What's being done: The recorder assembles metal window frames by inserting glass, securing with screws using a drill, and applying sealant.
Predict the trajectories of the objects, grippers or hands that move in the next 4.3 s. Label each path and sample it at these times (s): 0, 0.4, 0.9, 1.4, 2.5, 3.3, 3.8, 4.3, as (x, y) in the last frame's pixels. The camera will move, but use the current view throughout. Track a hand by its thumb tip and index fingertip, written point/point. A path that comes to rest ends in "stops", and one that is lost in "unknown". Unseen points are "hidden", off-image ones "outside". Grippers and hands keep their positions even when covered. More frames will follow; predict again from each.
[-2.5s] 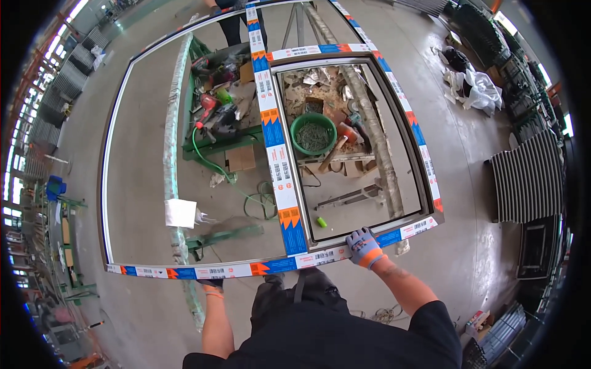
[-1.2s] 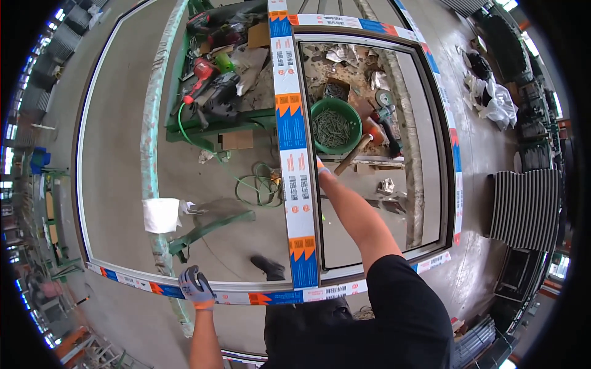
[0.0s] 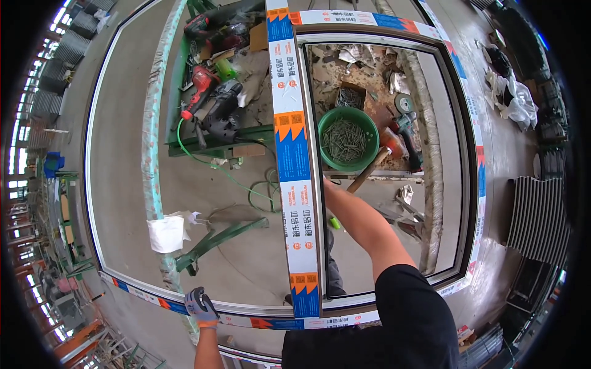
caulking gun with red handle: hidden hidden (397, 252) outside outside outside outside outside
white wiping cloth: (168, 233) (168, 233) (168, 233) (168, 233) (168, 233) (168, 233) (165, 220) (185, 307)
taped metal window frame: (289, 111) (304, 114) stops
left hand: (204, 295)/(202, 290) (205, 297)/(201, 292) (205, 289)/(198, 282) (278, 341)/(277, 336) (354, 368)/(364, 366) (342, 367)/(349, 358) (151, 226)/(144, 226) (192, 308)/(177, 292)
right hand: (290, 161)/(282, 167) (306, 205)/(307, 209) (394, 272)/(390, 272) outside outside outside outside outside

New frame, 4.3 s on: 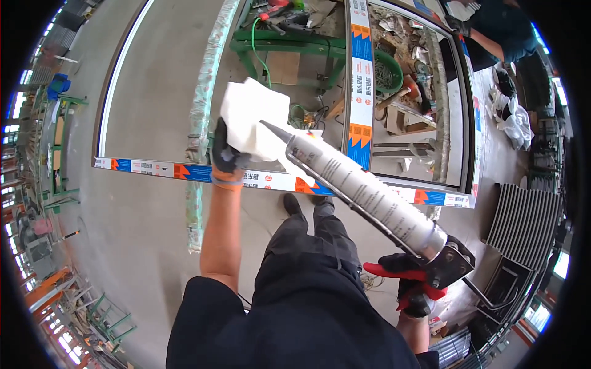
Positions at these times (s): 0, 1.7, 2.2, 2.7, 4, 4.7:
caulking gun with red handle: (388, 210) (402, 208) (415, 210) (426, 248) (429, 261) (432, 258)
white wiping cloth: (256, 120) (247, 105) (222, 108) (217, 106) (223, 107) (223, 107)
left hand: (263, 125)/(254, 102) (235, 82)/(230, 85) (191, 111)/(186, 118) (204, 112)/(195, 104) (410, 242)/(428, 222) (410, 236)/(427, 219)
right hand: (419, 304)/(427, 250) (426, 292)/(424, 258) (431, 295)/(432, 260) (426, 316)/(455, 279) (421, 324)/(449, 286) (419, 328)/(449, 306)

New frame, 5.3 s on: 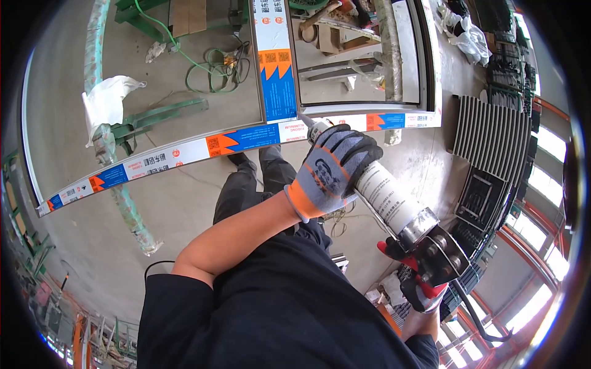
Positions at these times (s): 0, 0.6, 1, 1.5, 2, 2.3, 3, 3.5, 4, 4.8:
caulking gun with red handle: (397, 203) (396, 190) (395, 175) (394, 150) (386, 113) (383, 82) (373, 8) outside outside hidden
left hand: (363, 181)/(380, 154) (364, 163)/(378, 136) (362, 152)/(377, 117) (353, 128)/(366, 82) (191, 133)/(186, 115) (178, 135)/(174, 120) (182, 135)/(179, 120) (184, 137)/(181, 123) (183, 142)/(181, 129) (185, 148)/(183, 134)
right hand: (405, 261)/(422, 236) (401, 268)/(426, 235) (390, 261)/(414, 221) (394, 239)/(417, 195) (392, 200)/(400, 167) (389, 167)/(393, 145) (383, 77)/(369, 68) (370, 7)/(359, 0) outside outside

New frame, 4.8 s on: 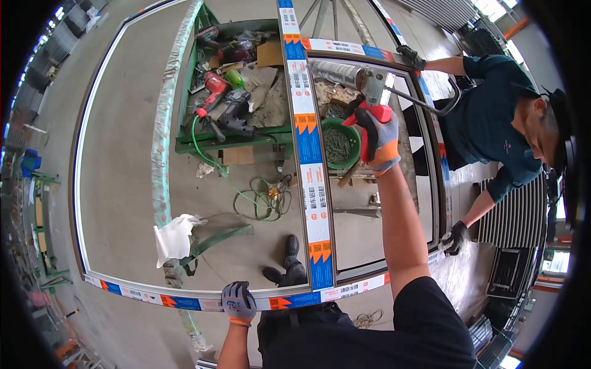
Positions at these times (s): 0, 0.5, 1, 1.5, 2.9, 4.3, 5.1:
caulking gun with red handle: (360, 83) (351, 61) (365, 61) (322, 256) (299, 170) (299, 158) (255, 200)
white wiping cloth: (175, 237) (175, 237) (175, 237) (175, 237) (175, 237) (175, 237) (181, 252)
left hand: (248, 294)/(247, 284) (249, 294)/(248, 285) (248, 296)/(247, 286) (242, 289)/(245, 281) (210, 287)/(209, 282) (209, 294)/(206, 287) (205, 283)/(201, 279)
right hand: (358, 111)/(358, 110) (348, 80)/(350, 80) (361, 97)/(362, 94) (319, 304)/(323, 280) (292, 177)/(294, 179) (291, 166)/(299, 162) (198, 256)/(194, 243)

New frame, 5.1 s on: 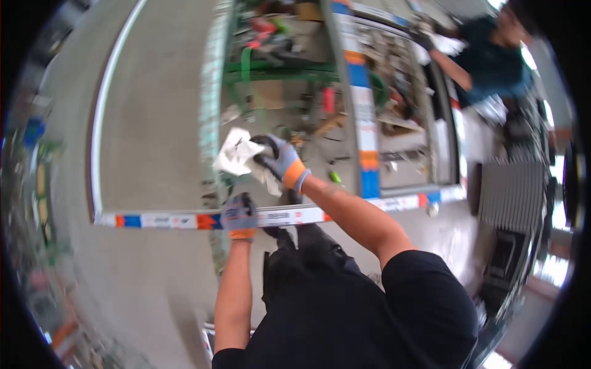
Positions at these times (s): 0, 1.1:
white wiping cloth: (240, 153) (368, 246)
left hand: (250, 201)/(245, 197) (357, 226)/(351, 212)
right hand: (258, 158)/(256, 144) (383, 241)/(376, 224)

